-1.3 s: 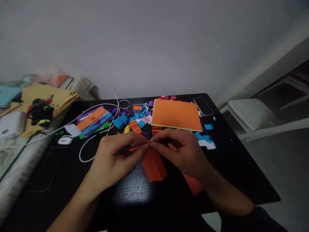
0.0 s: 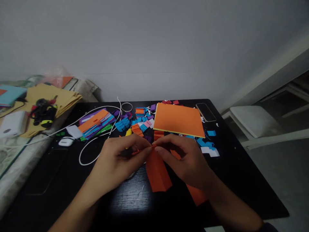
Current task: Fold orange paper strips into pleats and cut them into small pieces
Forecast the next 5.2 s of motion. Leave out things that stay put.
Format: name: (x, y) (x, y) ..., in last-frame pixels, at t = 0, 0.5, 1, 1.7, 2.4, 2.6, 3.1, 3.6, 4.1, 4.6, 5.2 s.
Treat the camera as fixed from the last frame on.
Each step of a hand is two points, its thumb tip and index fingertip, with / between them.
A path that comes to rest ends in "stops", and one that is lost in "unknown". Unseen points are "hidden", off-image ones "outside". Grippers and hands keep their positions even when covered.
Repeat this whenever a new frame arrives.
creased orange paper strip: (157, 168) (158, 166) (159, 165) (150, 155) (155, 156) (155, 162) (159, 153) (158, 140) (156, 141) (156, 150) (157, 151)
left hand: (150, 148)/(150, 153) (151, 146)/(151, 149) (151, 146)/(151, 151) (143, 136)/(144, 142) (145, 150)/(153, 149) (144, 152)/(151, 150) (143, 152)/(147, 150) (143, 143)/(149, 138) (146, 141)/(148, 144) (145, 144)/(146, 137) (145, 145)/(143, 146)
right hand: (154, 148)/(151, 147) (153, 148)/(150, 147) (152, 149)/(149, 147) (159, 139)/(155, 134) (157, 141)/(156, 138) (157, 144)/(154, 141) (171, 144)/(161, 143) (163, 147)/(159, 134) (166, 137)/(157, 134) (164, 150)/(155, 147) (167, 151)/(158, 151)

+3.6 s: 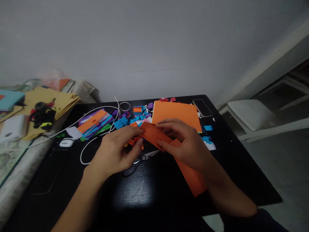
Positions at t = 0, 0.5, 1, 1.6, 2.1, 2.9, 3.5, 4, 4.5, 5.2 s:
creased orange paper strip: (154, 135) (152, 137) (152, 145) (152, 146) (153, 154) (157, 161) (153, 159) (156, 163) (153, 166) (153, 169)
left hand: (140, 139)/(145, 134) (142, 137)/(145, 140) (142, 140)/(143, 134) (142, 141)/(140, 142) (143, 143)/(147, 141) (146, 146)/(149, 146) (144, 143)/(145, 145) (143, 147)/(145, 150) (145, 147)/(147, 150) (141, 149)/(145, 150)
right hand: (159, 142)/(154, 130) (162, 132)/(153, 130) (159, 144)/(150, 141) (161, 144)/(152, 145) (160, 134)/(156, 131) (151, 143)/(151, 142) (153, 152)/(143, 143) (154, 151)/(145, 152) (153, 152)/(146, 153) (150, 154)/(149, 153)

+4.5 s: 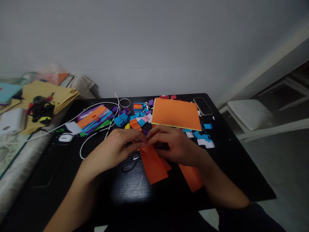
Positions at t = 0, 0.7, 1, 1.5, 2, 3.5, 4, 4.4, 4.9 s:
creased orange paper strip: (153, 162) (153, 164) (145, 166) (146, 162) (145, 163) (154, 174) (155, 171) (153, 168) (155, 166)
left hand: (145, 142)/(147, 146) (141, 145)/(145, 146) (144, 150)/(145, 152) (143, 144)/(147, 143) (143, 143)/(145, 144) (143, 158)/(142, 163) (143, 155)/(142, 161) (141, 150)/(142, 159) (143, 148)/(143, 152)
right hand: (153, 148)/(146, 149) (150, 150)/(149, 149) (148, 156)/(146, 152) (151, 146)/(150, 142) (150, 150)/(151, 147) (150, 152)/(146, 159) (148, 152)/(146, 156) (149, 151)/(146, 154) (151, 145)/(149, 148)

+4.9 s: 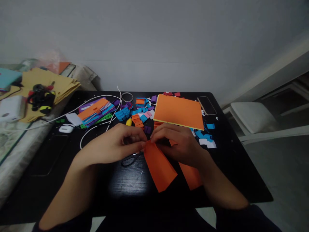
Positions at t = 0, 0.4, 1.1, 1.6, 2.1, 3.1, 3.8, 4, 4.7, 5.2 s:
creased orange paper strip: (157, 162) (159, 157) (153, 155) (151, 163) (146, 160) (167, 165) (169, 176) (170, 171) (170, 163) (170, 162)
left hand: (145, 144)/(145, 148) (151, 141)/(149, 144) (148, 138)/(153, 140) (143, 137)/(151, 141) (143, 138)/(151, 139) (149, 145)/(153, 146) (149, 150)/(150, 157) (150, 151)/(153, 155) (151, 147)/(152, 152) (153, 146)/(154, 150)
right hand: (154, 141)/(152, 144) (157, 138)/(153, 141) (153, 142)/(156, 140) (155, 144)/(158, 143) (156, 143)/(156, 144) (160, 142)/(157, 146) (158, 157)/(154, 161) (158, 153)/(157, 159) (160, 152)/(161, 155) (163, 146)/(159, 152)

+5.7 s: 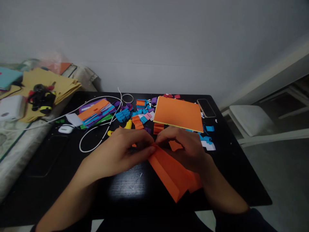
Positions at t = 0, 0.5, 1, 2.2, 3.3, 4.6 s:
creased orange paper strip: (168, 169) (153, 166) (157, 160) (158, 161) (157, 152) (154, 140)
left hand: (153, 147)/(154, 150) (147, 140)/(153, 144) (147, 137)/(149, 135) (146, 139)/(151, 138) (148, 136)/(151, 138) (155, 140)/(154, 131)
right hand: (156, 148)/(158, 146) (155, 145)/(158, 143) (158, 141)/(160, 136) (158, 139)/(159, 136) (154, 144)/(157, 133) (159, 131)/(156, 128)

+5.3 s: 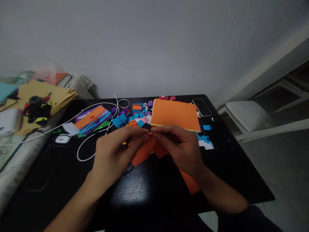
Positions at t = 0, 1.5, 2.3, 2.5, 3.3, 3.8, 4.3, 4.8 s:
creased orange paper strip: (149, 146) (149, 143) (149, 144) (149, 145) (146, 147) (145, 154) (145, 155) (148, 161)
left hand: (147, 137)/(148, 134) (143, 135)/(148, 133) (145, 137)/(150, 134) (145, 136)/(150, 135) (147, 136)/(147, 138) (147, 137)/(148, 141) (147, 136)/(148, 140) (146, 144)/(145, 149)
right hand: (153, 135)/(151, 131) (154, 133)/(153, 133) (156, 130)/(153, 134) (153, 133)/(154, 134) (152, 134)/(152, 137) (151, 139)/(151, 143) (153, 139)/(153, 141) (151, 147)/(150, 149)

